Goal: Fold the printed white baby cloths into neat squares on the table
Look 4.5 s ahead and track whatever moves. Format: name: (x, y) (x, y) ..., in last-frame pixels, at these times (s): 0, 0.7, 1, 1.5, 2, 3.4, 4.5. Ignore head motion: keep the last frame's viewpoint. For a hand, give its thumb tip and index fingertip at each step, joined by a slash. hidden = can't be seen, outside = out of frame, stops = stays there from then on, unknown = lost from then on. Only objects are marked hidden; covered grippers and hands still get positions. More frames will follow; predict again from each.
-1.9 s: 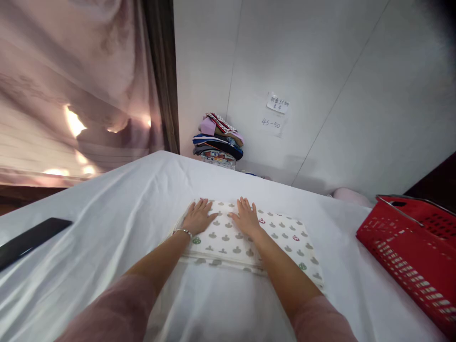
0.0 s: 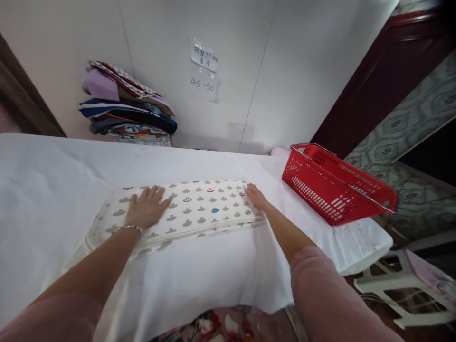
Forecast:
printed white baby cloth: (182, 212) (184, 211) (183, 211) (181, 212) (181, 213) (179, 214) (179, 221)
right hand: (246, 191)/(246, 186) (263, 220)/(261, 217) (263, 219)/(260, 219) (262, 218)/(258, 217) (263, 220)/(260, 218) (241, 220)/(237, 222) (243, 225)/(239, 223)

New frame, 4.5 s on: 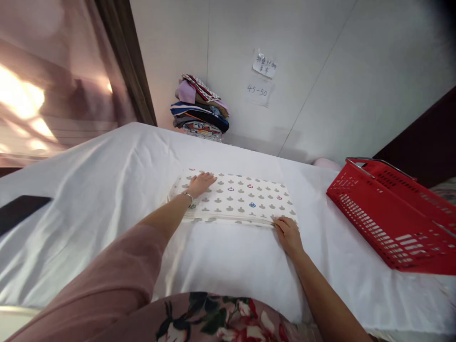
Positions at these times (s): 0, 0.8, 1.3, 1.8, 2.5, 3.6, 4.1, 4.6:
left hand: (216, 181)/(216, 176) (224, 215)/(225, 214) stops
right hand: (277, 224)/(272, 222) (249, 215)/(245, 216) (245, 216)/(241, 217) (245, 220)/(240, 218) (245, 220)/(239, 217) (239, 220)/(239, 215) (239, 219)/(240, 215) (243, 217)/(240, 215)

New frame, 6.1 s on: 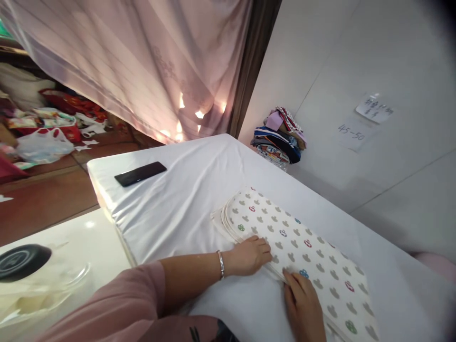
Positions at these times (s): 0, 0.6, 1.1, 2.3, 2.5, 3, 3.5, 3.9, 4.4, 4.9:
left hand: (266, 262)/(266, 262) (240, 237)/(241, 239) (220, 213)/(223, 215) (228, 208)/(225, 215) (231, 207)/(227, 217) (232, 211)/(227, 216) (223, 208)/(221, 215) (227, 205)/(222, 217) (222, 213)/(220, 217) (231, 220)/(234, 215)
right hand: (286, 286)/(283, 273) (288, 287)/(282, 275) (267, 268)/(261, 259) stops

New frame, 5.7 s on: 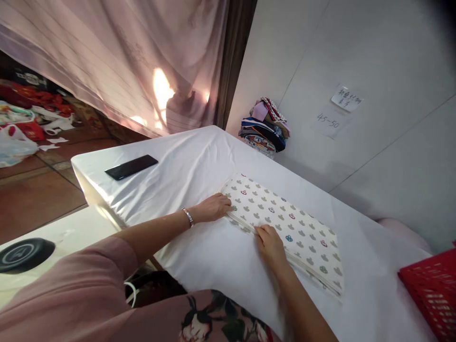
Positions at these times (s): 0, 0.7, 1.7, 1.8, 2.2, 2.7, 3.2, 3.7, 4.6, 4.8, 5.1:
printed white baby cloth: (278, 225) (277, 225) (277, 225) (277, 224) (277, 225) (277, 223) (273, 214) (275, 216) (276, 215) (276, 216) (279, 218)
left hand: (228, 214)/(234, 214) (231, 212)/(231, 216) (229, 210)/(232, 214) (228, 210)/(231, 214) (227, 211)/(230, 214) (225, 208)/(226, 212) (252, 228)/(255, 220) (263, 235)/(266, 228) (269, 242)/(274, 231) (268, 241)/(273, 232) (288, 252)/(291, 247)
right hand: (258, 234)/(253, 229) (258, 233)/(253, 230) (260, 233)/(253, 230) (260, 233)/(253, 230) (258, 235)/(252, 230) (258, 235)/(252, 232) (263, 238)/(259, 228) (349, 292)/(343, 282) (345, 289)/(338, 277) (346, 290)/(337, 277) (342, 286)/(335, 273)

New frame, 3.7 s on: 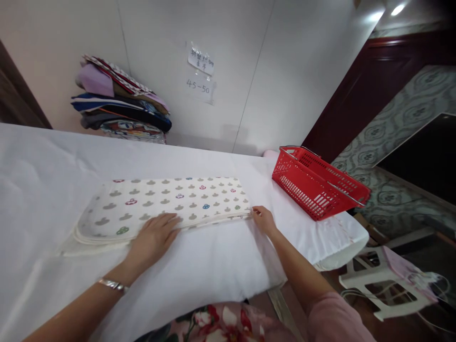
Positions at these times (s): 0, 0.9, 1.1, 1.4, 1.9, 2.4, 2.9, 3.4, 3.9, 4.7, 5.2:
left hand: (177, 230)/(180, 220) (189, 231)/(190, 217) (187, 230)/(190, 219) (207, 223)/(209, 218) (230, 216)/(229, 218) (231, 218)/(229, 220) (196, 211)/(192, 199) (153, 198)/(143, 189) (133, 197)/(121, 187) stops
right hand: (254, 212)/(251, 209) (253, 212)/(248, 209) (253, 213)/(248, 209) (250, 212)/(245, 208) (249, 213)/(245, 212) (250, 216)/(243, 214) (230, 205)/(224, 202) (198, 193)/(200, 185) (199, 194)/(201, 186) (185, 189)/(191, 179) (170, 194)/(174, 184)

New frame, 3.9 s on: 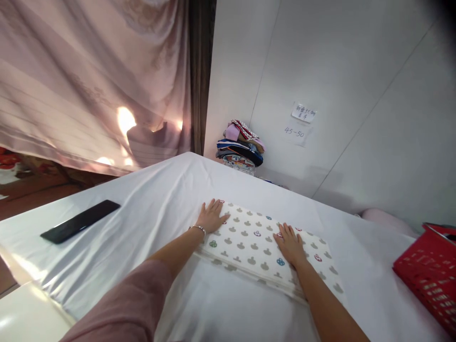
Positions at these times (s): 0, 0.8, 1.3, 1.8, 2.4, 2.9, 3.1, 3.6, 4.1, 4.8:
left hand: (229, 215)/(224, 202) (228, 215)/(224, 202) (228, 215)/(224, 201) (229, 214)/(224, 201) (229, 215)/(224, 202) (230, 215)/(225, 203) (231, 213)/(226, 204) (221, 226)/(221, 217) (256, 269)/(255, 270) (256, 270)/(253, 275)
right hand: (276, 236)/(279, 226) (265, 225)/(272, 216) (253, 224)/(257, 214) (269, 224)/(275, 217) (235, 219)/(241, 209) (335, 285)/(337, 275) (338, 292)/(343, 279) (313, 292)/(314, 276) (271, 274)/(265, 272) (273, 279)/(265, 274)

